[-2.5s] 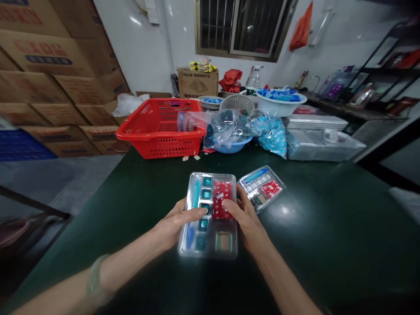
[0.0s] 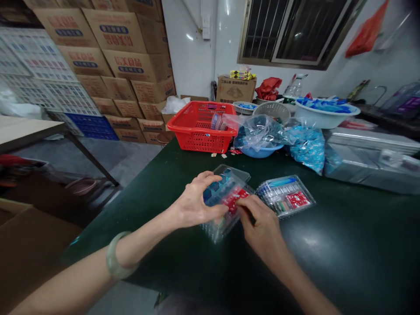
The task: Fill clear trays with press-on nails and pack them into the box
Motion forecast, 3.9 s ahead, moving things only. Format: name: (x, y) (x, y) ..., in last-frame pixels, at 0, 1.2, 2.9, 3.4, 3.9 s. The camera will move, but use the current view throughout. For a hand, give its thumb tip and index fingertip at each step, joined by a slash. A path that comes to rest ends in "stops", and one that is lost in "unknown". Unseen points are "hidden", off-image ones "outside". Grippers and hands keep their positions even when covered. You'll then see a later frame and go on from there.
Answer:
left hand: (228, 209)/(226, 181) (232, 191)/(227, 182) unknown
right hand: (241, 208)/(234, 207) (247, 218)/(246, 216) unknown

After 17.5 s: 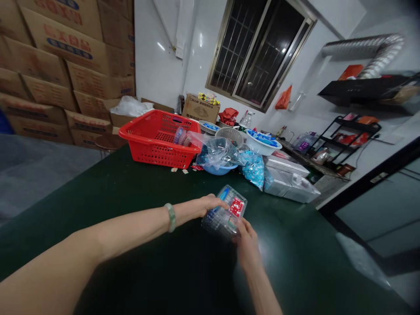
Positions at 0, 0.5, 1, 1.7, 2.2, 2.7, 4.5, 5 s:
stack of filled press-on nail trays (silver nails): (225, 213) (200, 204) (200, 217) (200, 222) (199, 224) (225, 237) hidden hidden
left hand: (232, 207)/(227, 203) (189, 199)/(196, 200) (183, 215)/(197, 208) (186, 219)/(199, 209) (200, 225)/(196, 195) (227, 231)/(213, 197) unknown
right hand: (239, 219)/(237, 216) (227, 210)/(228, 200) (225, 218)/(221, 221) (227, 224)/(222, 223) (210, 227)/(225, 210) (237, 237)/(240, 221) unknown

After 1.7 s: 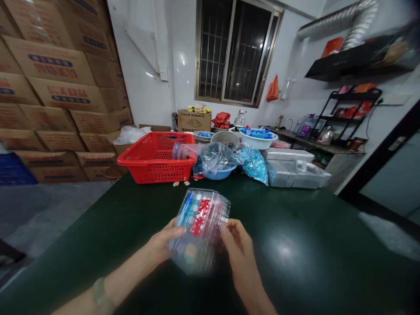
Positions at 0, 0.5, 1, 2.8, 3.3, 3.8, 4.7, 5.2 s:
stack of filled press-on nail trays (silver nails): (199, 230) (201, 232) (228, 241) hidden hidden (119, 195) stops
stack of empty clear trays: (388, 234) (388, 234) (388, 234) hidden hidden (241, 234) (186, 245) (188, 247)
left hand: (186, 230)/(199, 218) (199, 233)/(195, 204) (226, 235)/(212, 203) unknown
right hand: (224, 227)/(221, 228) (209, 234)/(226, 214) (238, 239)/(241, 222) unknown

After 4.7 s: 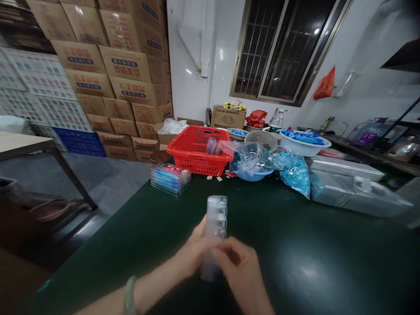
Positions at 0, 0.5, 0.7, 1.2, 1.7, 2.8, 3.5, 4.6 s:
stack of empty clear trays: (214, 234) (202, 221) (203, 212) (195, 192) (185, 167) (195, 178) (187, 170) (170, 175)
single clear plastic tray: hidden hidden hidden (229, 198) (225, 201) (222, 188) stops
single clear plastic tray: hidden hidden hidden hidden hidden (215, 207) (226, 222) (226, 222)
left hand: (218, 237)/(219, 219) (212, 231)/(219, 229) (213, 227)/(218, 226) unknown
right hand: (214, 250)/(213, 257) (211, 238)/(211, 255) (209, 236)/(207, 246) (246, 210)/(245, 218) (224, 218)/(223, 217) (224, 226)/(225, 232) (227, 240)/(224, 237) (227, 283)/(228, 296)

